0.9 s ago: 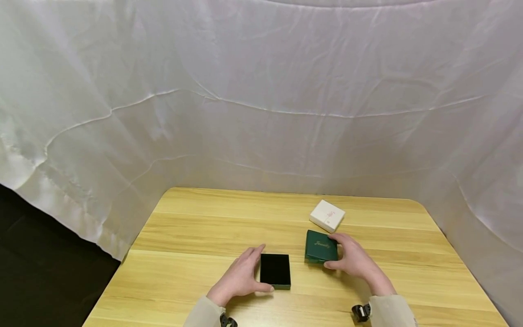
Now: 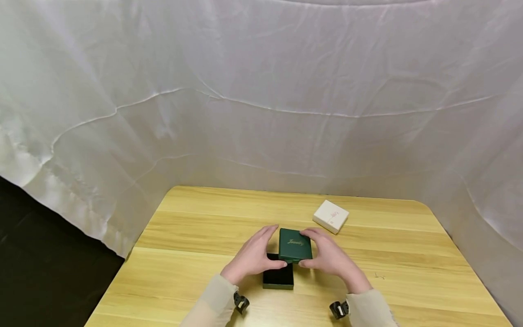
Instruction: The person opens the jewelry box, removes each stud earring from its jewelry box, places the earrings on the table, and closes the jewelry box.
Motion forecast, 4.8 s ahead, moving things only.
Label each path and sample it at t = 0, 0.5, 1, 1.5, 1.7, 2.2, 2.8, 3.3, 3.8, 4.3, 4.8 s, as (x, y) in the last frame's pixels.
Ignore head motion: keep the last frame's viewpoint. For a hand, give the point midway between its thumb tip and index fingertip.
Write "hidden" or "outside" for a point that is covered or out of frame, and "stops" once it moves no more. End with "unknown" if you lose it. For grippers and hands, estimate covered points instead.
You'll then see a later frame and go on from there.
green jewelry box lid: (295, 245) (289, 248) (286, 252) (284, 258) (282, 260) (280, 265) (280, 266) stops
left hand: (284, 243) (281, 246) (278, 250) (274, 257) (272, 260) (270, 265) stops
right hand: (301, 247) (295, 249) (294, 254) (292, 259) (291, 262) (288, 267) (288, 267) (287, 267) (286, 269) stops

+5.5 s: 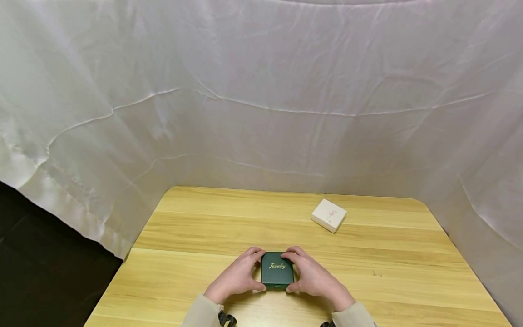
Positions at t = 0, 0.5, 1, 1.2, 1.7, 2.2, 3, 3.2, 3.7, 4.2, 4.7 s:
green jewelry box lid: (277, 270) (277, 270) (277, 270) (277, 270) (277, 270) (278, 270) (277, 270) (281, 269) (297, 262) (317, 261) (335, 262)
left hand: (269, 270) (269, 270) (269, 269) (271, 265) (271, 266) (271, 267) (272, 267) (274, 266) (289, 262) (308, 260) (325, 262)
right hand: (285, 272) (285, 273) (284, 273) (283, 268) (286, 267) (285, 268) (285, 267) (288, 266) (303, 259) (324, 257) (343, 257)

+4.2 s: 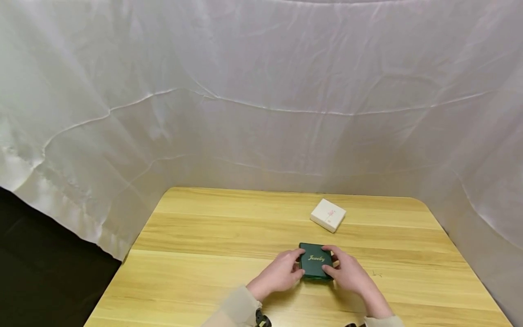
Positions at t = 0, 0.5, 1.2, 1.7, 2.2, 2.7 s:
green jewelry box lid: (315, 262) (334, 262) (345, 265) stops
left hand: (306, 261) (324, 262) (335, 266) (338, 266) (340, 265) (331, 260)
right hand: (323, 257) (342, 257) (352, 259) (356, 259) (356, 259) (358, 249)

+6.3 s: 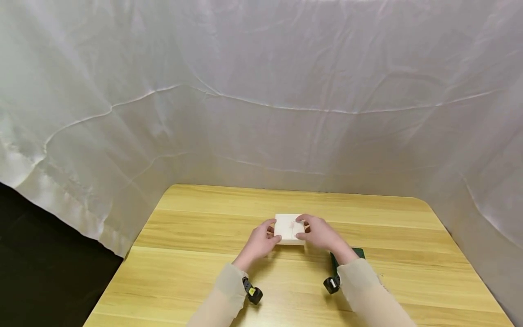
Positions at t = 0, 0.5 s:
white jewelry box lid with pink print: (289, 228) (279, 238)
left hand: (281, 228) (270, 239)
right hand: (297, 228) (287, 240)

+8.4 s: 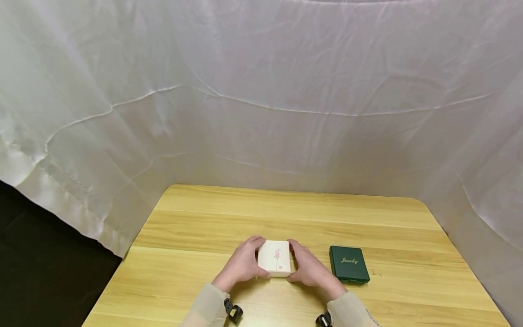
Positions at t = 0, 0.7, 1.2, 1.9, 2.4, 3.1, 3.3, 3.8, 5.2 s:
white jewelry box lid with pink print: (275, 257) (274, 256) (273, 255) (266, 251) (253, 235) (244, 223) stops
white jewelry box base with black insert: hidden (275, 275) (274, 275) (275, 270) (272, 261) stops
left hand: (269, 258) (268, 256) (267, 255) (260, 250) (247, 237) (241, 225) (241, 223) (240, 222) (244, 225)

